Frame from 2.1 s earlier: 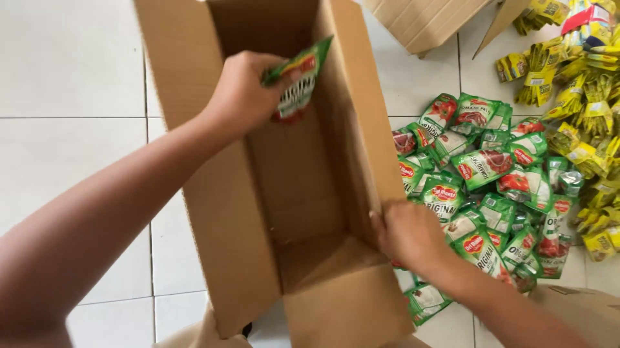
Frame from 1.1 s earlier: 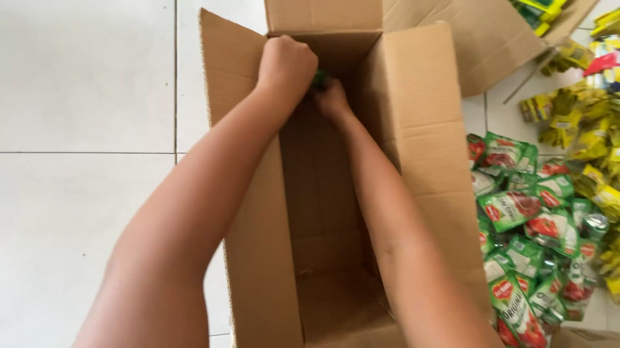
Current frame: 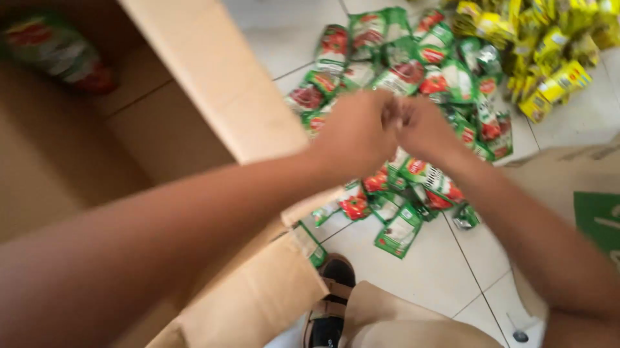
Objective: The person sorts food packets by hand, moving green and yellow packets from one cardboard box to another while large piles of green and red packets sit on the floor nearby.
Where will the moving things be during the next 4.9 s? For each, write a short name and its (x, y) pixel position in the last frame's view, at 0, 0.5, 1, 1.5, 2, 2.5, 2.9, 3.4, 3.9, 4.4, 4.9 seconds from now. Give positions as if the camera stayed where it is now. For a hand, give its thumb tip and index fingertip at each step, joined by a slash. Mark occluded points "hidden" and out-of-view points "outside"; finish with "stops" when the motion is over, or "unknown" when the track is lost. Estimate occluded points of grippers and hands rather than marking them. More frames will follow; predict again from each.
green Original Style sauce pouch: hidden (353, 154) (457, 122) outside outside outside (23, 33) outside stops
green Original Style sauce pouch: hidden (339, 170) (339, 170) (339, 170) (339, 170) (339, 170) (339, 170) (339, 170) (334, 206) (447, 197) hidden
left hand: (395, 123)/(397, 115) (354, 161)/(335, 158) (434, 109)/(415, 96) outside outside outside/(51, 0) outside (384, 165)/(390, 149) (332, 205)/(309, 186) (422, 204)/(421, 194) (389, 41)/outside
right hand: (388, 123)/(377, 127) (357, 151)/(365, 145) (464, 106)/(474, 89) outside outside (111, 21)/outside (168, 13)/outside (369, 165)/(362, 155) (329, 186)/(336, 183) (457, 189)/(453, 179) (408, 112)/outside

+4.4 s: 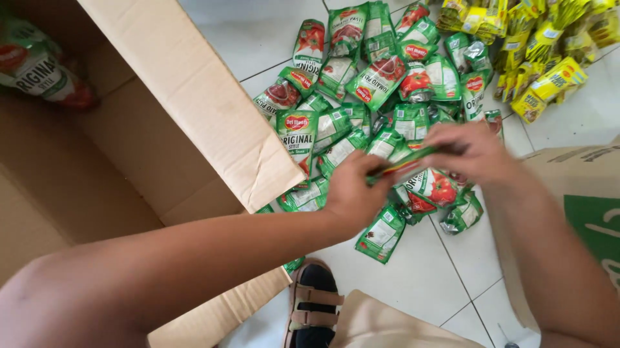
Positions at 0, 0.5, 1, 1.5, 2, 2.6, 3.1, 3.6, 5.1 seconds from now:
green Original Style sauce pouch: (407, 165) outside (92, 36) (115, 50) (69, 67) outside stops
green Original Style sauce pouch: (296, 140) (296, 140) (296, 140) (296, 140) (296, 140) (296, 140) (296, 140) (296, 140) (223, 151)
green tomato paste pouch: (341, 154) (341, 154) (341, 154) (341, 154) (341, 154) (341, 154) (300, 151) (327, 151) (244, 73)
left hand: (392, 178)/(391, 169) outside (36, 4)/(39, 4) (70, 20)/(72, 19) (58, 21)/(37, 1) (314, 164)/(304, 153) (297, 193)/(277, 164) (316, 126)/(307, 147) (250, 136)/(230, 140)
right hand: (426, 164)/(423, 155) (304, 49)/outside (117, 54)/(113, 36) (127, 60)/(126, 50) (93, 48)/(101, 29) (297, 168)/(287, 152) (301, 185)/(288, 171) (341, 118)/(335, 113) (251, 164)/(252, 154)

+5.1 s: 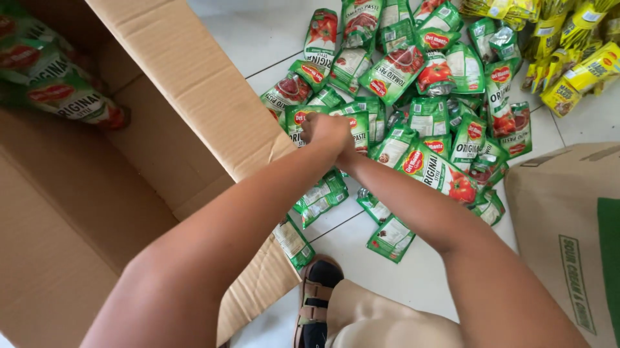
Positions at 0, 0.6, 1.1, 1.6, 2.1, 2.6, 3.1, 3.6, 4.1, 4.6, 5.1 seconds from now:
open brown cardboard box: (126, 159) (126, 159) (126, 159) (126, 159) (126, 159) (177, 86) (206, 129) (174, 151) stops
green Original Style sauce pouch: (302, 129) (454, 80) hidden outside outside (132, 103) (132, 103) (132, 103) (132, 103) (132, 103) hidden
green Original Style sauce pouch: (294, 244) (294, 244) (294, 244) (294, 244) (294, 244) (294, 244) (294, 244) (327, 212) (343, 207) (472, 231) hidden
left hand: (341, 121)/(314, 119) (454, 69)/(414, 50) unknown
right hand: (324, 140)/(326, 129) (452, 104)/(447, 89) unknown

